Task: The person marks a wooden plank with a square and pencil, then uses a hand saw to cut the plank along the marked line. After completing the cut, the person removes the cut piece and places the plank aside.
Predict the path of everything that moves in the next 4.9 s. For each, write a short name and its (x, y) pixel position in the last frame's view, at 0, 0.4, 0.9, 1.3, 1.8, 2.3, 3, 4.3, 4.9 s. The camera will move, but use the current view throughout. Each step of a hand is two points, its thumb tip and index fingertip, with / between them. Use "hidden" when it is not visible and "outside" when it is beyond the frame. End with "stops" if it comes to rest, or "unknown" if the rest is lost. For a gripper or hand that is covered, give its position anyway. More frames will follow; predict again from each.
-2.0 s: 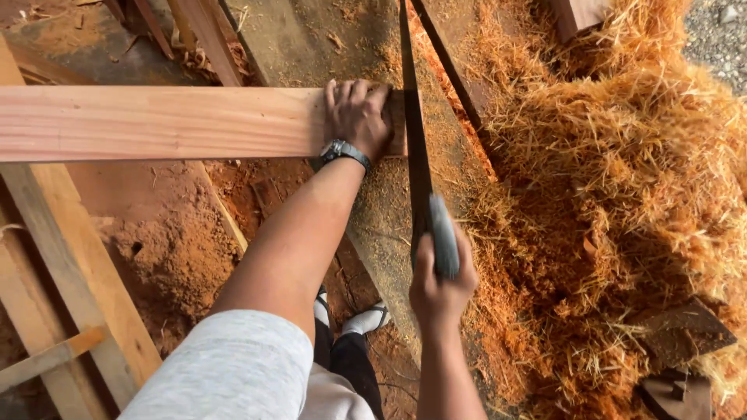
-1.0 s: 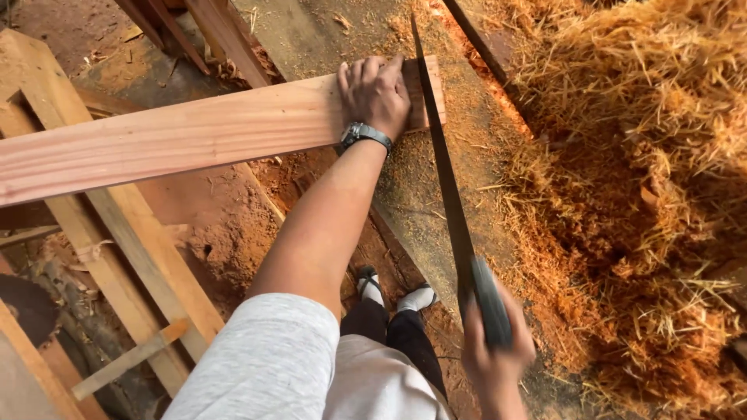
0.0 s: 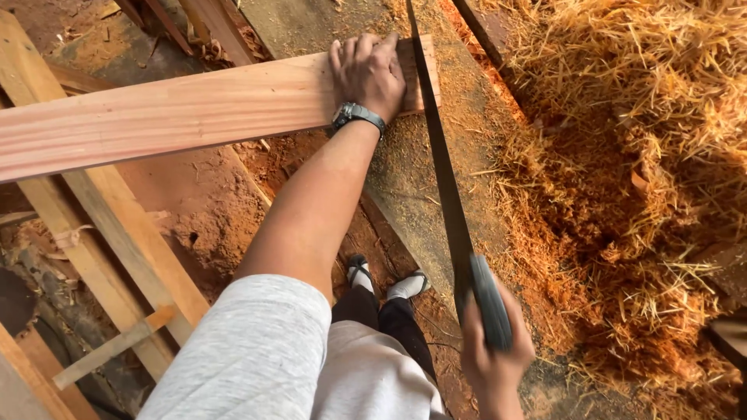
hand saw with dark handle: (449, 192) (436, 119) (434, 123) (446, 196) (446, 197) (443, 169) (449, 201) (445, 159) (448, 169)
right hand: (470, 305)/(491, 277) (450, 195)/(469, 169) (449, 205)/(470, 178) (469, 312)/(491, 285) (471, 315)/(491, 285) (464, 268)/(486, 242) (474, 318)/(493, 291) (462, 273)/(485, 247) (461, 282)/(484, 256)

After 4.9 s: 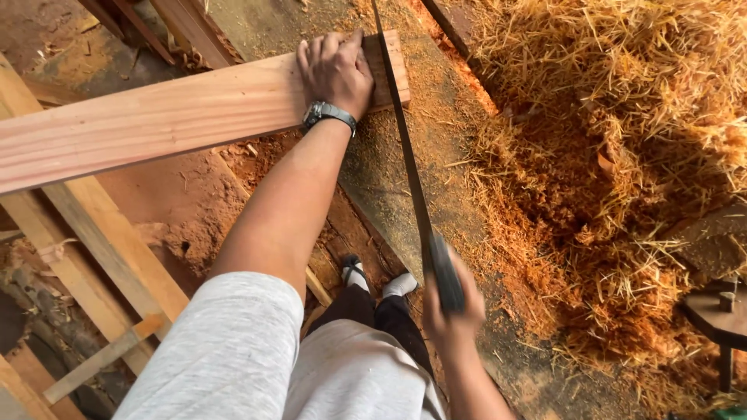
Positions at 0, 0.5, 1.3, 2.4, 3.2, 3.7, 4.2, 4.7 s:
hand saw with dark handle: (411, 163) (422, 209) (403, 113) (416, 183) (409, 143) (396, 101) (395, 87) (408, 136)
right hand: (429, 273)/(451, 247) (443, 323)/(465, 296) (416, 213)/(435, 186) (438, 299)/(458, 273) (428, 269)/(432, 264) (413, 202)/(415, 204) (414, 192)/(414, 190) (428, 245)/(429, 233)

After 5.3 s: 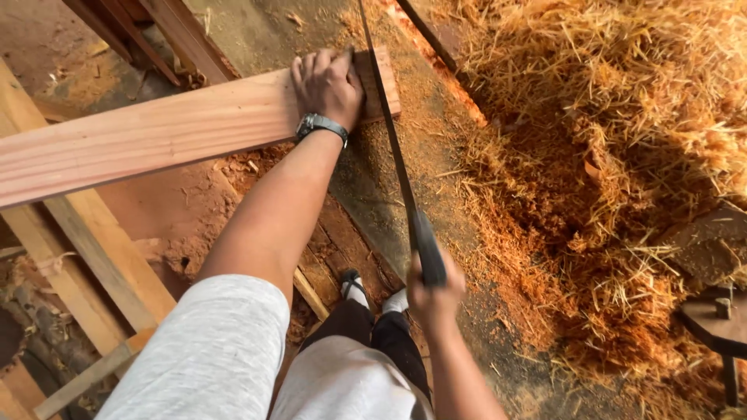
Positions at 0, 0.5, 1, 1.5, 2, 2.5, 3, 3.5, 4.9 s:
hand saw with dark handle: (396, 146) (413, 211) (411, 210) (399, 152) (387, 113) (385, 92) (393, 136) (415, 212) (391, 128)
right hand: (420, 256)/(424, 242) (430, 319)/(438, 299) (430, 324)/(439, 305) (418, 265)/(425, 247) (407, 212)/(409, 201) (406, 201)/(406, 193) (418, 253)/(420, 237) (432, 321)/(441, 306) (414, 239)/(416, 224)

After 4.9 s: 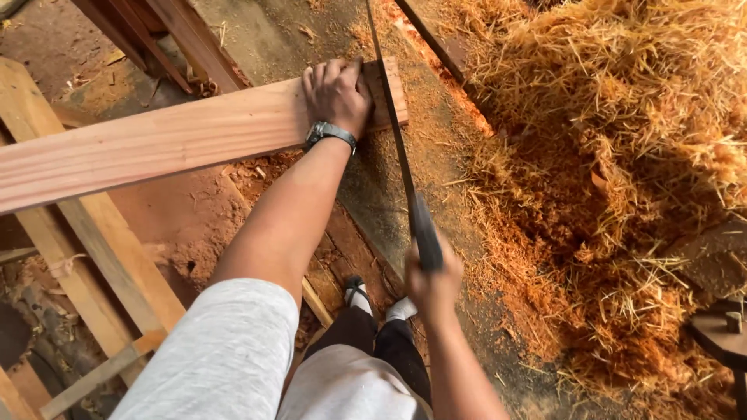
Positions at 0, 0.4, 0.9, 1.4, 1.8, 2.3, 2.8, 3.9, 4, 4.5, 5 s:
hand saw with dark handle: (397, 134) (417, 214) (408, 160) (396, 106) (402, 144) (419, 219) (411, 182) (390, 100) (401, 147) (386, 96) (390, 82)
right hand: (419, 243)/(420, 228) (432, 323)/(443, 303) (430, 282)/(432, 267) (415, 209)/(413, 206) (427, 262)/(429, 243) (433, 324)/(445, 301) (432, 303)/(440, 280) (412, 215)/(409, 206) (422, 268)/(424, 253) (409, 205)/(405, 198) (412, 187)/(409, 186)

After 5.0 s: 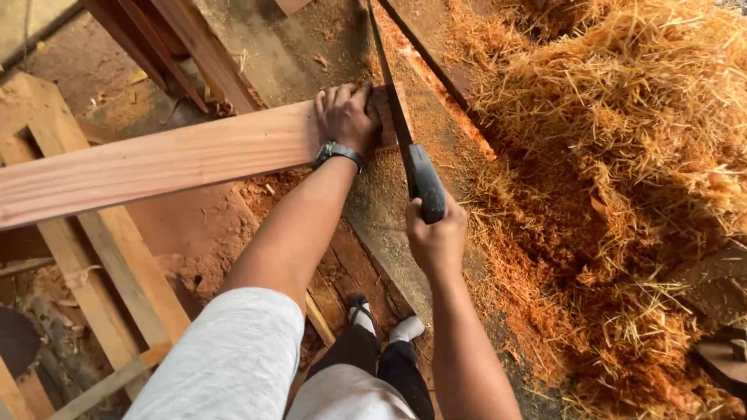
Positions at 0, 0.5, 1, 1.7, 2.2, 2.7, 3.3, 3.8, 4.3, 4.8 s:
hand saw with dark handle: (398, 114) (409, 175) (425, 250) (419, 229) (416, 225) (402, 139) (402, 140) (418, 241) (419, 268) (410, 198)
left hand: (357, 103)/(367, 84) (366, 106)/(367, 89) (364, 107)/(367, 93) (364, 106)/(367, 96) (365, 104)/(368, 90) (366, 99)/(368, 84) (368, 122)/(368, 105) (374, 129)/(377, 113) stops
right hand: (417, 213)/(414, 212) (425, 282)/(426, 279) (439, 356)/(449, 339) (435, 331)/(437, 317) (434, 337)/(441, 321) (422, 252)/(418, 248) (410, 252)/(408, 245) (432, 349)/(435, 330) (433, 385)/(442, 361) (425, 324)/(433, 298)

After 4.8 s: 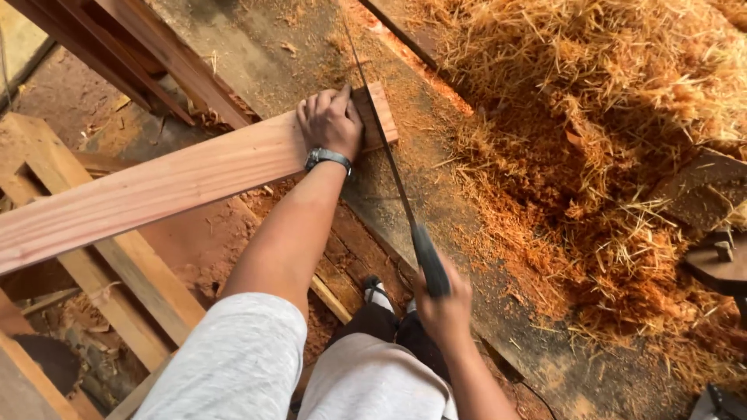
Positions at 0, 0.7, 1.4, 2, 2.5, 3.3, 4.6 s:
hand saw with dark handle: (390, 160) (410, 219) (411, 219) (412, 217) (397, 176) (420, 241) (494, 206)
left hand: (348, 105)/(347, 87) (348, 103)/(350, 87) (348, 103)/(349, 86) (348, 102)/(350, 86) (349, 104)/(349, 87) (350, 102)/(352, 84) (401, 128)/(392, 95)
right hand: (422, 275)/(426, 251) (438, 324)/(444, 303) (437, 319)/(444, 296) (439, 316)/(446, 292) (424, 283)/(431, 259) (439, 328)/(448, 304) (488, 317)/(513, 289)

